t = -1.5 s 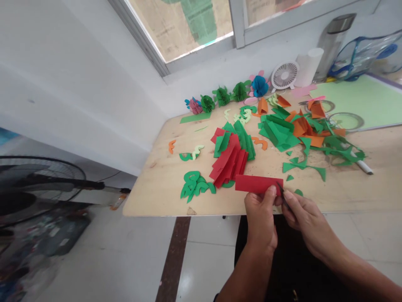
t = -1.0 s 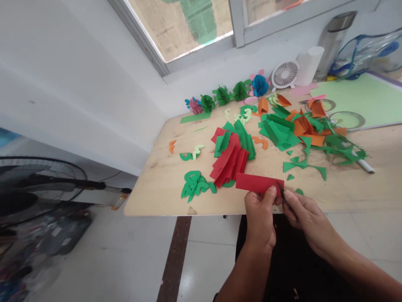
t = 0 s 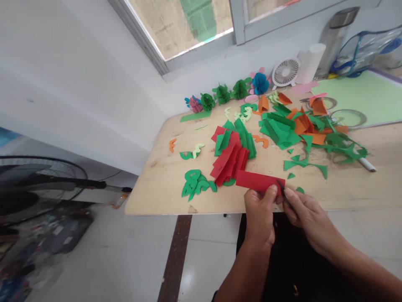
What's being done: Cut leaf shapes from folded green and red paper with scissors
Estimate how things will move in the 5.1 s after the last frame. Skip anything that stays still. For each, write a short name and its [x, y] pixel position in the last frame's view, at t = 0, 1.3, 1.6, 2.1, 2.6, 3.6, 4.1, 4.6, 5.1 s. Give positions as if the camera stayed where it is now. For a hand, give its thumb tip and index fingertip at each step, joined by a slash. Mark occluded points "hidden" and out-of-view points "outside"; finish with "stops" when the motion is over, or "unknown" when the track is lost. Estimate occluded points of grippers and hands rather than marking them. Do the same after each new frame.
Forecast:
left hand: [278, 184]/[280, 192] [274, 185]/[277, 192] [273, 184]/[276, 198] [272, 185]/[275, 197] [271, 184]/[272, 191] [271, 186]/[272, 191] [273, 187]/[274, 195] [271, 187]/[274, 189] [272, 187]/[274, 188]
right hand: [283, 189]/[291, 213] [281, 192]/[291, 216] [282, 191]/[293, 217] [282, 192]/[284, 214] [280, 191]/[281, 212] [280, 191]/[279, 211] [280, 191]/[292, 216] [280, 192]/[281, 212] [278, 192]/[280, 213]

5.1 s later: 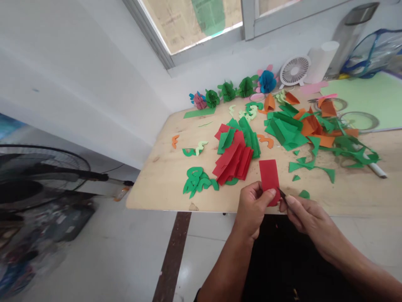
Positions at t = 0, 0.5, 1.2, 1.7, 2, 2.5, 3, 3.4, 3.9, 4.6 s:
folded red paper strip: [269, 180] [271, 180] [273, 180] [274, 180] [274, 181] [273, 181] [275, 180] [274, 181] [273, 183] [273, 189]
left hand: [277, 189]/[280, 190] [280, 190]/[283, 195] [276, 188]/[276, 193] [277, 188]/[277, 195] [277, 189]/[276, 194] [278, 189]/[275, 194] [279, 189]/[278, 194] [279, 189]/[278, 193] [273, 182]/[268, 190] [276, 189]/[276, 191]
right hand: [283, 195]/[284, 216] [284, 193]/[294, 219] [285, 194]/[286, 217] [286, 194]/[293, 219] [284, 194]/[291, 217] [285, 194]/[285, 214] [284, 192]/[284, 213] [284, 193]/[288, 214] [285, 194]/[291, 215] [288, 196]/[301, 222]

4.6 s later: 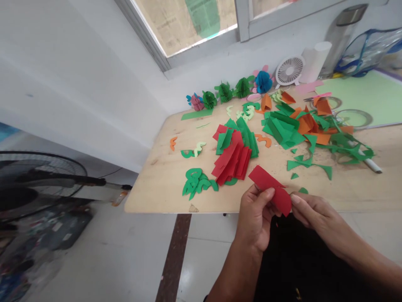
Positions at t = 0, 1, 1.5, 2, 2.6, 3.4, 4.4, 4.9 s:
folded red paper strip: [272, 187] [278, 193] [281, 195] stops
left hand: [275, 187]/[275, 189] [283, 194]/[282, 196] [277, 191]/[277, 195] [278, 191]/[278, 198] [279, 191]/[278, 196] [280, 190]/[279, 195] [280, 190]/[280, 195] [281, 192]/[280, 199]
right hand: [287, 194]/[300, 219] [285, 195]/[290, 221] [285, 197]/[300, 221] [285, 197]/[291, 220] [283, 197]/[293, 219] [284, 194]/[297, 219] [285, 195]/[294, 219] [284, 199]/[289, 217]

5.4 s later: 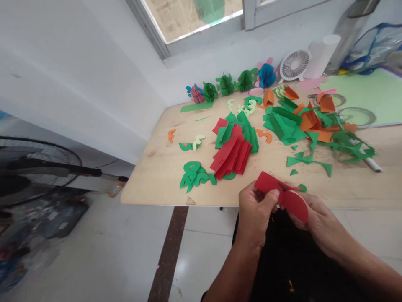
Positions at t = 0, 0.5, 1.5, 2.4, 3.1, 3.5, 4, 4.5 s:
folded red paper strip: [281, 193] [280, 195] [274, 197] [272, 198] [273, 200] stops
small dark scissors: hidden [288, 196] [281, 196] stops
left hand: [279, 189]/[278, 195] [278, 189]/[279, 192] [274, 187]/[269, 193] [272, 186]/[270, 191] [272, 186]/[269, 192] [273, 188]/[270, 194] stops
right hand: [283, 196]/[300, 218] [287, 192]/[286, 213] [280, 196]/[284, 217] [278, 195]/[287, 217] [276, 196]/[283, 215] [279, 194]/[288, 213] [279, 193]/[286, 213] [278, 193]/[289, 214]

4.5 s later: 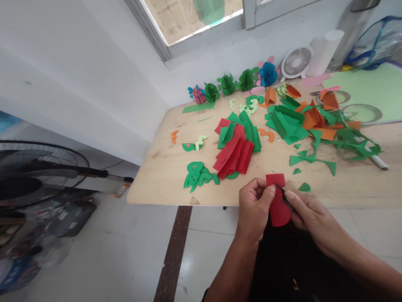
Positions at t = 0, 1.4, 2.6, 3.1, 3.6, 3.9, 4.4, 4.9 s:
left hand: [277, 186]/[275, 192] [277, 186]/[277, 190] [284, 190]/[281, 196] [279, 186]/[277, 193] [281, 188]/[278, 195] [281, 188]/[278, 196] [280, 187]/[277, 194] [279, 182]/[276, 189]
right hand: [282, 192]/[292, 213] [281, 192]/[291, 213] [283, 188]/[293, 210] [282, 190]/[292, 211] [283, 190]/[294, 211] [284, 190]/[292, 211] [284, 189]/[297, 212] [281, 183]/[294, 206]

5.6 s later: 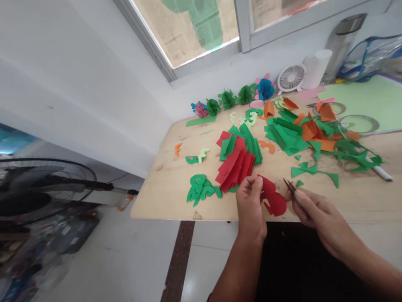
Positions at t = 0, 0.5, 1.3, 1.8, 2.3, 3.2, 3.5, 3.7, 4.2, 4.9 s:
folded red paper strip: [271, 195] [272, 192] [272, 197] [273, 195] [260, 185] [268, 187] stops
small dark scissors: [292, 190] [303, 186] [297, 185] [297, 183] [296, 206] [290, 203] [289, 203] stops
left hand: [263, 177]/[261, 183] [264, 188]/[257, 192] [260, 191]/[262, 199] [273, 199]/[274, 200] [261, 188]/[259, 185] [272, 190]/[269, 189] stops
right hand: [294, 191]/[294, 211] [285, 193]/[291, 197] [280, 193]/[290, 201] [280, 191]/[289, 197] [295, 200]/[304, 229] [291, 197]/[298, 226] [289, 197]/[297, 224] [289, 197]/[295, 224] [289, 197]/[291, 221] [288, 198]/[287, 219]

